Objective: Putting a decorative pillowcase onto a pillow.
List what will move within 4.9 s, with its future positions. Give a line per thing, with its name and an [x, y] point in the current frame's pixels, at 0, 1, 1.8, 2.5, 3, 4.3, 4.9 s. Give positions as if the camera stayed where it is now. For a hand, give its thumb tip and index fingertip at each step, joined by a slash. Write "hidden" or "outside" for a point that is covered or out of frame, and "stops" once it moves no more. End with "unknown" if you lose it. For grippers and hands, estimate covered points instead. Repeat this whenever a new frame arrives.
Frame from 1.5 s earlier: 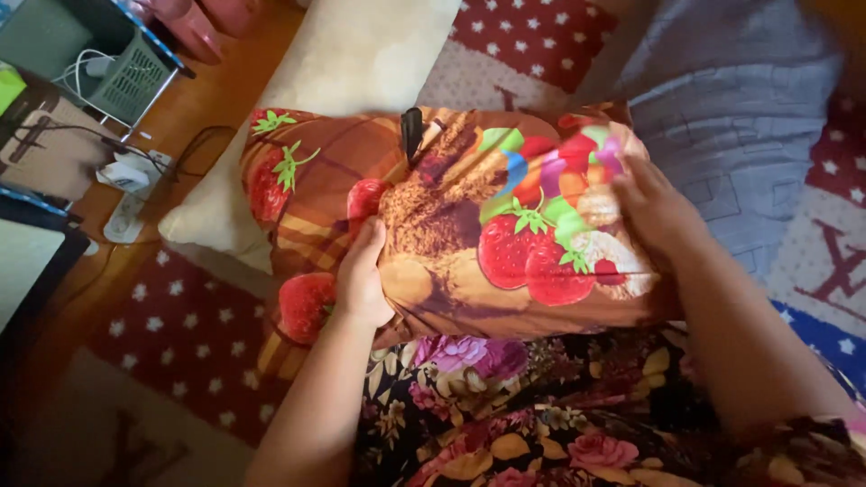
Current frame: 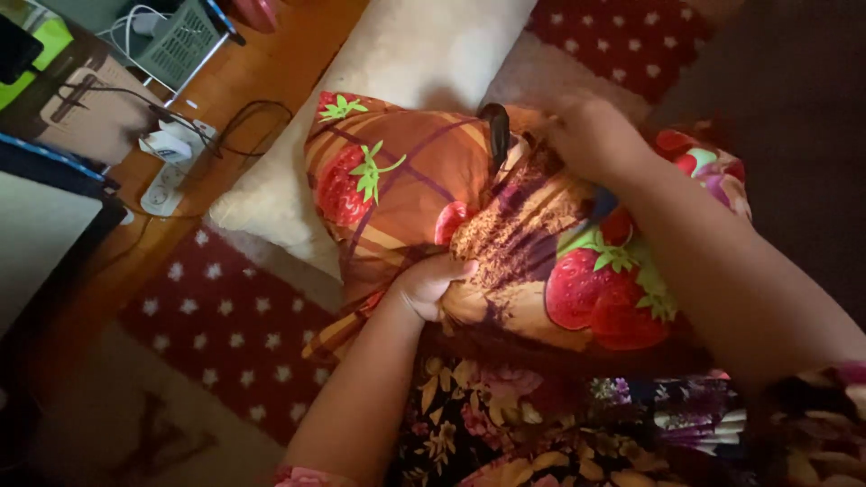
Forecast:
left hand: [465, 263]/[483, 276] [476, 236]/[504, 249] [456, 239]/[483, 249] [452, 232]/[481, 248] [450, 234]/[477, 251] [424, 190]/[408, 146] [374, 181]/[351, 150]
right hand: [542, 123]/[532, 102] [523, 181]/[514, 141] [577, 232]/[576, 190] [561, 269]/[551, 220] [654, 203]/[665, 173] [462, 250]/[453, 221] [463, 245]/[455, 221]

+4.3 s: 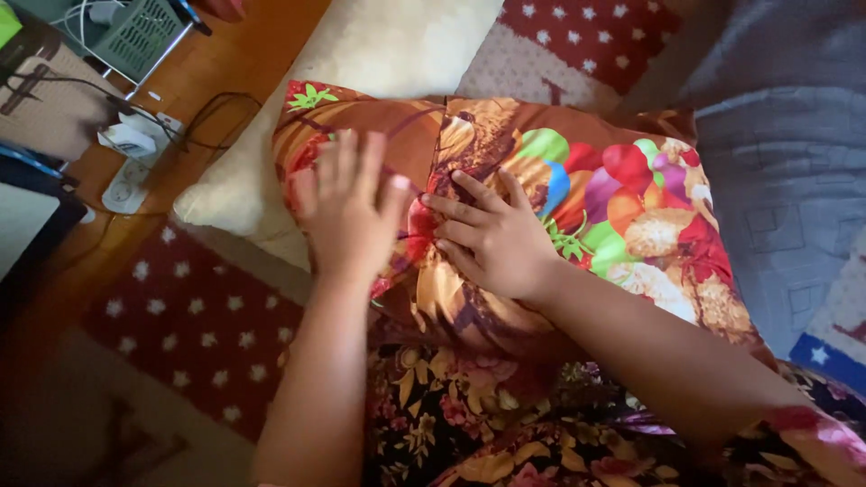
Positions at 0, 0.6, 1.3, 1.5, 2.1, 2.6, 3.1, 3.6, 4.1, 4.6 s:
pillow in brown strawberry-print pillowcase: [503, 223] [506, 229] [511, 224] [511, 225] [500, 208] [501, 215] [489, 214] [485, 214] [496, 220] [488, 212]
left hand: [405, 185]/[389, 142] [356, 178]/[332, 147] [336, 178]/[317, 150] [414, 215]/[409, 233] [405, 193]/[435, 194] [415, 199]/[437, 203] [418, 222]/[435, 225] [401, 211]/[440, 220] [404, 215]/[445, 226] [407, 211]/[449, 220]
right hand: [443, 244]/[434, 215] [444, 239]/[436, 216] [451, 232]/[441, 206] [454, 227]/[449, 210] [440, 320]/[417, 283] [606, 241]/[607, 187] [668, 220]/[680, 196] [601, 220]/[597, 179] [471, 279]/[452, 227] [643, 141]/[646, 129]

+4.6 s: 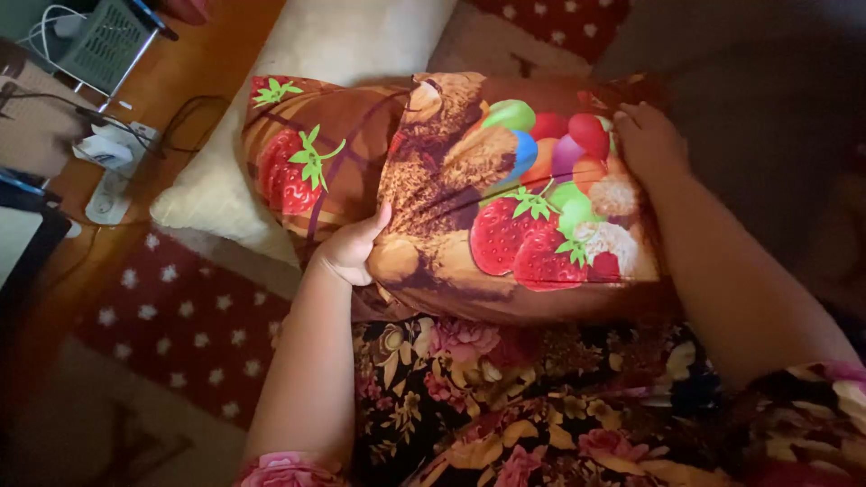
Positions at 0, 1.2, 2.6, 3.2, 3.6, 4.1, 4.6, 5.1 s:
pillow in brown strawberry-print pillowcase: [471, 200] [487, 210] [480, 206] stops
left hand: [387, 205]/[432, 211] [397, 225]/[434, 238] [393, 169]/[385, 161] [395, 170]/[389, 135] [355, 168]/[309, 136] [303, 174]/[262, 151] [314, 162]/[281, 143] [359, 167]/[334, 134]
right hand: [621, 115]/[624, 103] [474, 114]/[487, 87] [401, 171]/[402, 109] stops

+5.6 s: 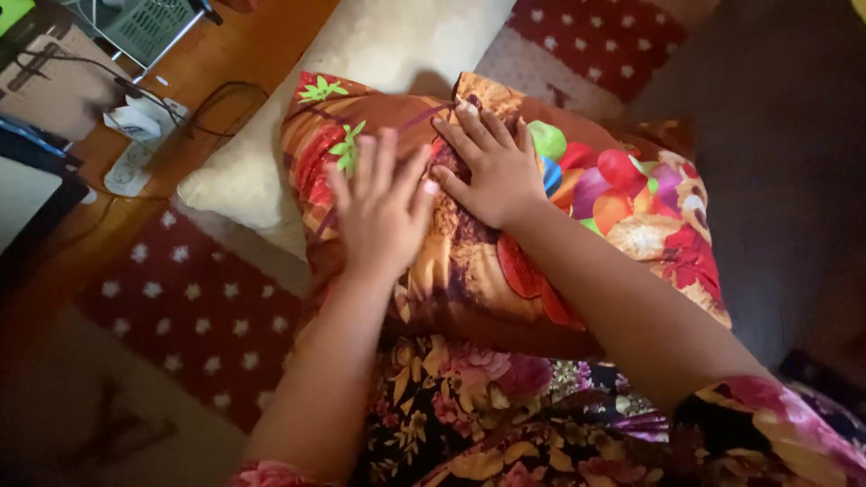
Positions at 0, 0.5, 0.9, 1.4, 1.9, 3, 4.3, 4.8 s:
left hand: [427, 183]/[411, 141] [425, 194]/[419, 151] [357, 174]/[325, 136] [342, 170]/[296, 143] [393, 174]/[358, 130] [437, 199]/[421, 156] [437, 198]/[421, 208] [438, 198]/[422, 210]
right hand: [436, 173]/[440, 115] [438, 172]/[441, 120] [437, 172]/[439, 120] [438, 171]/[439, 119] [436, 173]/[438, 120] [556, 154]/[555, 136] [475, 230]/[470, 175] [509, 179]/[523, 130]

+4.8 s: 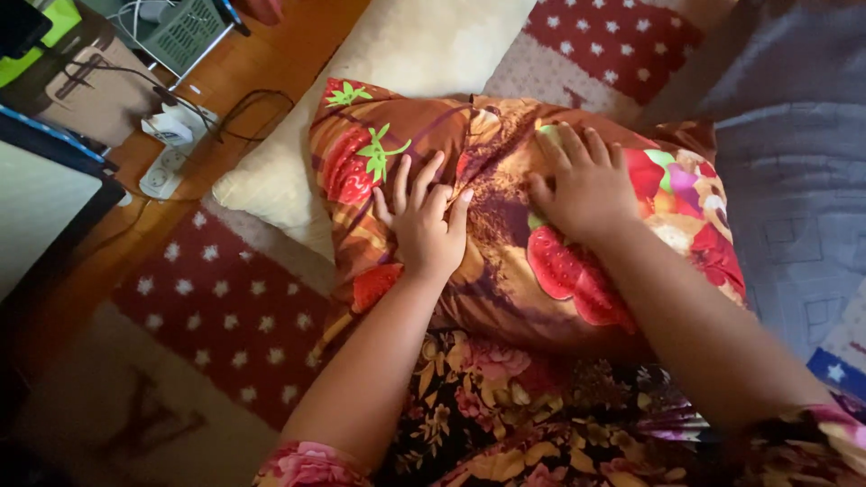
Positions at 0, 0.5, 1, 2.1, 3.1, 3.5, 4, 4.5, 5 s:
right hand: [537, 174]/[551, 128] [545, 151]/[573, 124] [576, 145]/[595, 113] [541, 156]/[574, 109] [562, 149]/[552, 126] [565, 174]/[548, 151] [543, 196]/[522, 166] [538, 172]/[522, 149] [535, 173]/[513, 151]

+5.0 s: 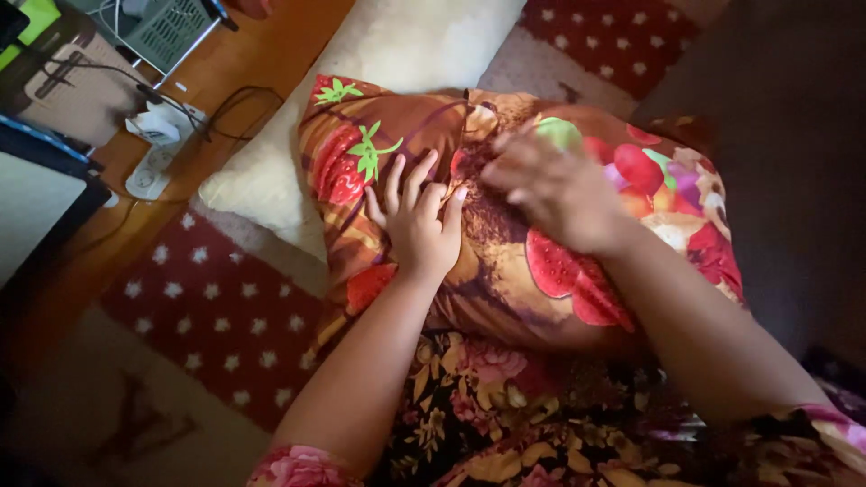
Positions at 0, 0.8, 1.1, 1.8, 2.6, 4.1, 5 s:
pillow in brown strawberry-print pillowcase: [517, 221] [514, 223] [514, 223] [516, 223] [509, 207] [502, 210] [500, 209]
left hand: [462, 189]/[446, 202] [461, 191]/[444, 202] [459, 189]/[442, 201] [459, 193]/[442, 202] [445, 206]/[434, 213] [418, 223]/[413, 231] [418, 219]/[414, 228]
right hand: [527, 172]/[504, 150] [621, 200]/[604, 170] [617, 191]/[603, 163] [617, 191]/[613, 167] [594, 245]/[582, 208] [641, 189]/[630, 165] [653, 189]/[645, 161]

